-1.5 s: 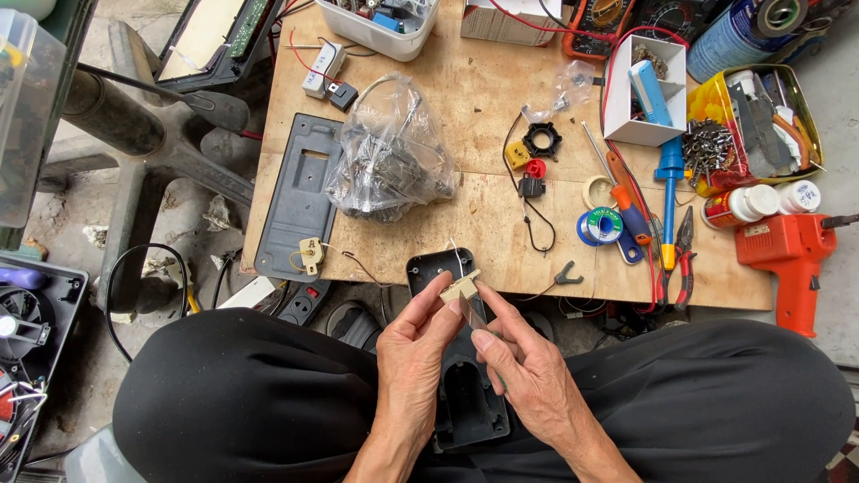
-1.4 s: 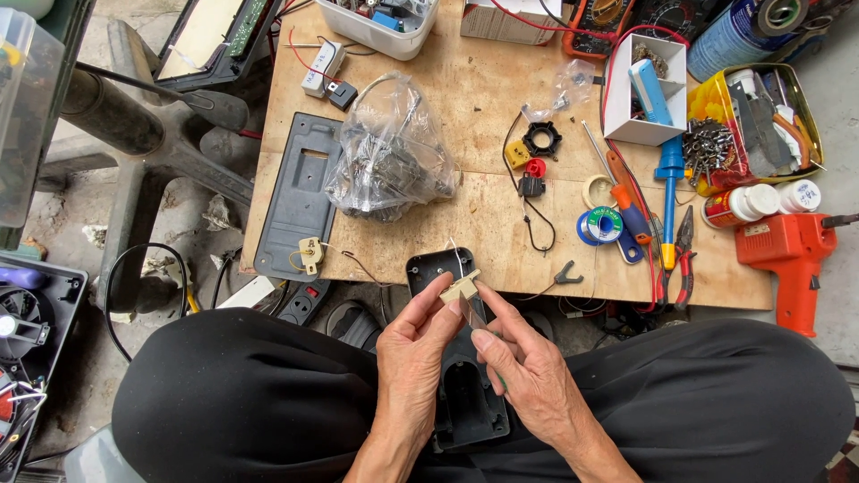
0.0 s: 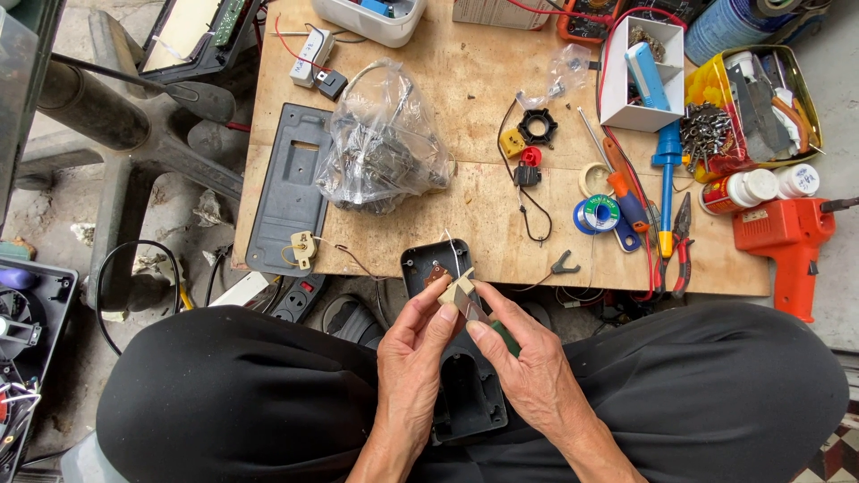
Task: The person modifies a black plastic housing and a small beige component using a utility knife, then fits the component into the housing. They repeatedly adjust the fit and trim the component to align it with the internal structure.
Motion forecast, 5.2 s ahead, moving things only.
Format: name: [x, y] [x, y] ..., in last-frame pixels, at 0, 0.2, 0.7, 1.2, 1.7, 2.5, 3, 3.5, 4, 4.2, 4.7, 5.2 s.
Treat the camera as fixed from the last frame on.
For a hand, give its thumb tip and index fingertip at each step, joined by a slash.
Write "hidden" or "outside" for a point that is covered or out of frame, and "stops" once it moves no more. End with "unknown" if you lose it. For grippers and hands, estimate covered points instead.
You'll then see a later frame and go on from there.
green utility knife: [510, 343] [512, 344] [513, 362] [502, 367] [502, 366] [501, 372] [505, 350] [507, 352] [507, 350] [512, 348] [519, 364] [517, 360]
left hand: [452, 307]/[450, 275] [452, 307]/[452, 277] [442, 301]/[447, 271] [444, 301]/[454, 271] [444, 302]/[455, 273] [444, 304]/[448, 274] [450, 306]/[451, 277] [453, 307]/[454, 279] [455, 312]/[455, 284] [460, 316]/[460, 288] [432, 301]/[448, 282] [459, 312]/[453, 290]
right hand: [475, 328]/[475, 282] [477, 330]/[477, 282] [502, 306]/[471, 279] [491, 313]/[461, 283] [490, 313]/[463, 285] [478, 325]/[472, 280] [470, 332]/[470, 284] [473, 330]/[472, 282] [473, 329]/[474, 293] [476, 321]/[471, 299] [494, 306]/[467, 298] [506, 297]/[471, 291]

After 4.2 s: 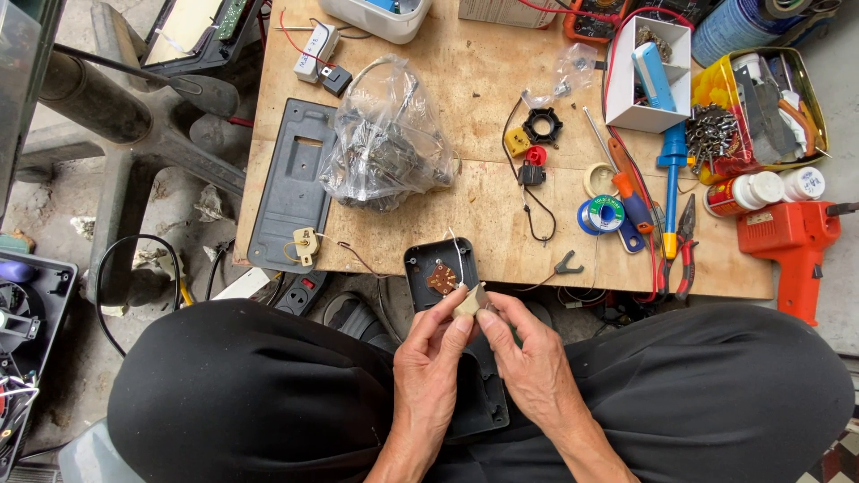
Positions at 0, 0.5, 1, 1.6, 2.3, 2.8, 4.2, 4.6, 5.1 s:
green utility knife: [517, 349] [524, 364] [522, 361] [515, 374] [514, 384] [512, 382] [514, 388] stops
left hand: [465, 316]/[465, 288] [437, 301]/[453, 281] [465, 312]/[458, 290] [468, 316]/[462, 295] [471, 321]/[469, 301] [477, 322]/[470, 300] [480, 321]/[478, 297] [484, 320]/[483, 298] [481, 318]/[477, 294]
right hand: [481, 321]/[476, 300] [499, 306]/[472, 299] [512, 298]/[476, 292] [495, 327]/[471, 295] [500, 322]/[471, 306] [500, 320]/[473, 309] [498, 316]/[476, 321] [501, 313]/[475, 315] [501, 319]/[472, 310]

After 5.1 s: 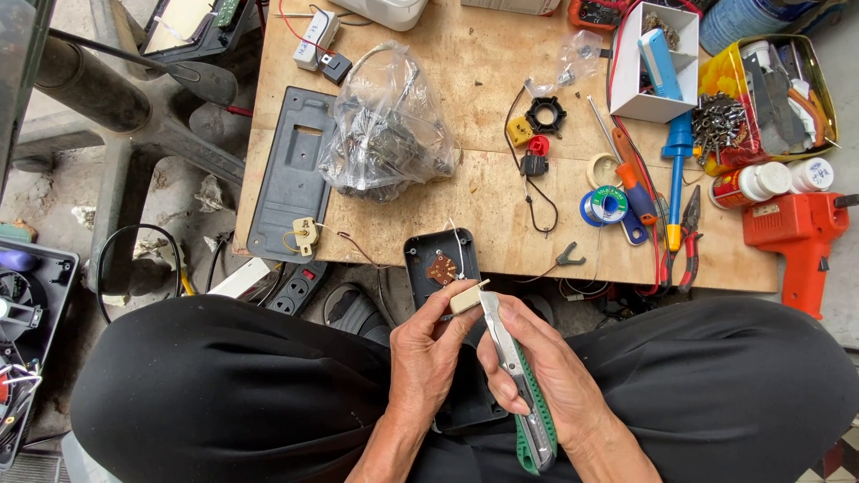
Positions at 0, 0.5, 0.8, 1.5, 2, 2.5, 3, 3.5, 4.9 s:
green utility knife: [518, 382] [516, 380] [507, 375] [508, 374] [513, 355] [516, 362] [558, 219] stops
small beige component: [466, 299] [465, 297] [463, 295] [464, 295] [467, 302] [456, 292] [451, 280] [451, 298] [439, 307]
left hand: [480, 311]/[477, 287] [477, 308]/[475, 284] [474, 305]/[471, 280] [475, 307]/[471, 283] [471, 317]/[476, 289] [468, 303]/[463, 279] [450, 295]/[456, 264] [405, 335]/[377, 298] [425, 332]/[419, 301]
right hand: [501, 312]/[471, 303] [492, 316]/[468, 297] [473, 331]/[473, 287] [474, 330]/[471, 293] [471, 319]/[472, 312] [481, 311]/[484, 276] [484, 253]/[472, 241] [454, 309]/[454, 295] [446, 320]/[440, 295]

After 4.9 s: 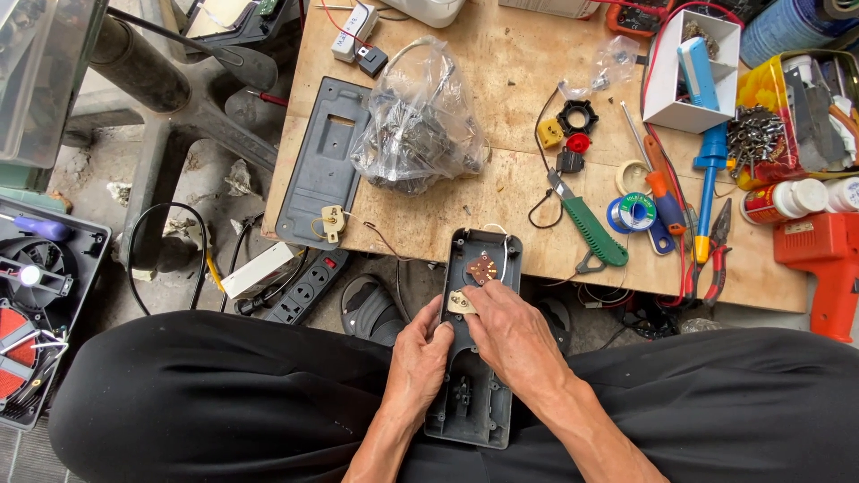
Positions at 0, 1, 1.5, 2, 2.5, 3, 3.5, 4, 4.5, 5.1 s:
small beige component: [462, 302] [461, 304] [461, 305] [458, 303] [467, 319] [462, 319] [460, 314] [459, 315] [464, 313] [462, 306]
left hand: [446, 325]/[440, 295] [443, 326]/[448, 305] [444, 314]/[455, 303] [455, 306]/[463, 306] [463, 319]/[467, 314] [456, 324]/[453, 315] [453, 318]/[450, 311] [450, 318]/[447, 308] [453, 317]/[449, 300] [448, 327]/[441, 300]
right hand: [468, 315]/[463, 290] [466, 315]/[462, 298] [467, 320]/[459, 299] [471, 315]/[460, 298] [474, 334]/[471, 311] [473, 334]/[468, 306] [465, 324]/[466, 299] [466, 324]/[463, 301] [476, 324]/[472, 289] [454, 310]/[522, 271]

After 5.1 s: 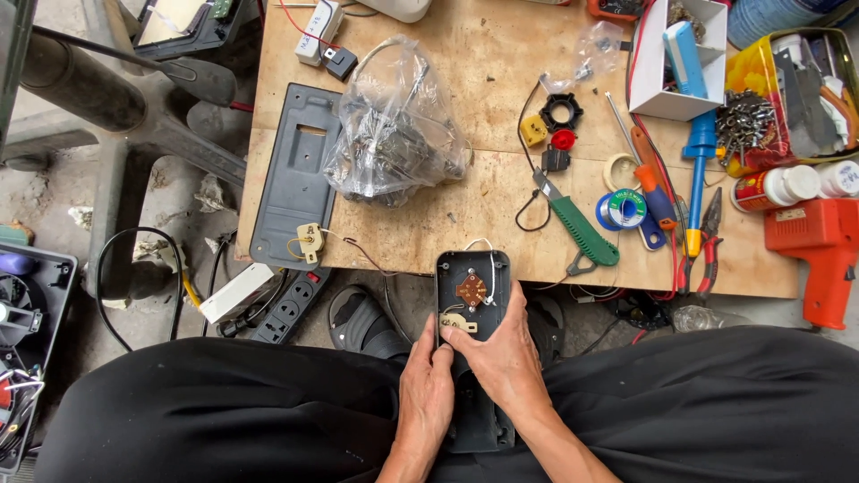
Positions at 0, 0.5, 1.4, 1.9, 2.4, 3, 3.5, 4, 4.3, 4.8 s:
small beige component: [456, 323] [461, 323] [462, 319] [465, 324] [456, 317] [455, 314] [453, 314] [452, 314] [454, 315] [532, 325]
black plastic housing: [475, 353] [480, 353] [482, 347] [484, 349] [481, 348] [481, 349] [477, 345] [476, 345] [480, 347] [501, 347]
left hand: [442, 347]/[435, 316] [447, 346]/[439, 318] [451, 318]/[442, 300] [454, 322]/[450, 308] [452, 317]/[448, 310] [450, 318]/[445, 308] [444, 332]/[436, 304] [443, 325]/[437, 302] [445, 326]/[443, 306] [516, 300]/[517, 283]
right hand: [448, 331]/[516, 282] [450, 332]/[513, 280] [464, 311]/[485, 300] [501, 323]/[520, 296] [471, 326]/[463, 306] [474, 326]/[460, 308] [469, 325]/[459, 305] [470, 320]/[460, 312] [466, 326]/[459, 304] [527, 342]/[507, 274]

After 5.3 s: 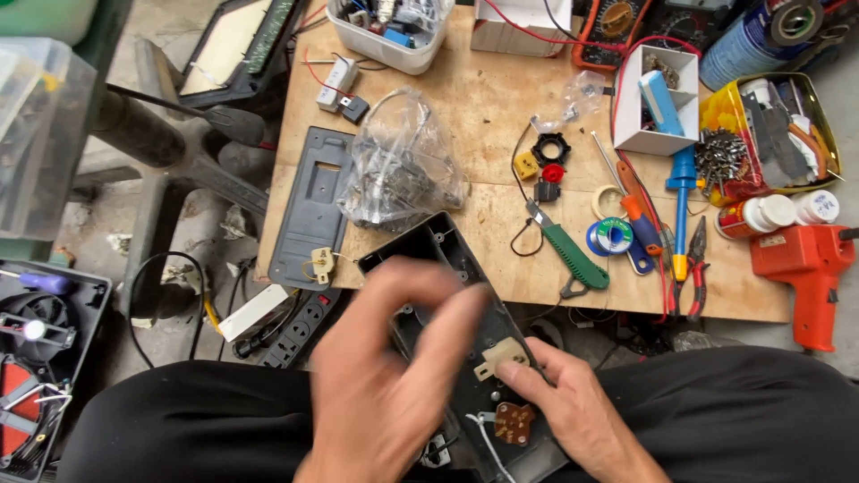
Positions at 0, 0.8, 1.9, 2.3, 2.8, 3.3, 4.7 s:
small beige component: [501, 358] [482, 379] [476, 366] [479, 370] [478, 366] [476, 362] [472, 341]
black plastic housing: [470, 349] [456, 359] [442, 350] [446, 357] [447, 352] [442, 349] [449, 361]
left hand: [480, 313]/[468, 319] [472, 383]/[464, 368] [471, 373]/[445, 341] [476, 373]/[450, 344] [475, 369]/[449, 338] [475, 366]/[449, 335] [452, 396]/[459, 422]
right hand: [500, 363]/[497, 371] [497, 380]/[480, 362] [490, 366]/[480, 339] [489, 368]/[476, 350] [489, 363]/[479, 350] [495, 369]/[482, 343] [501, 337]/[489, 336]

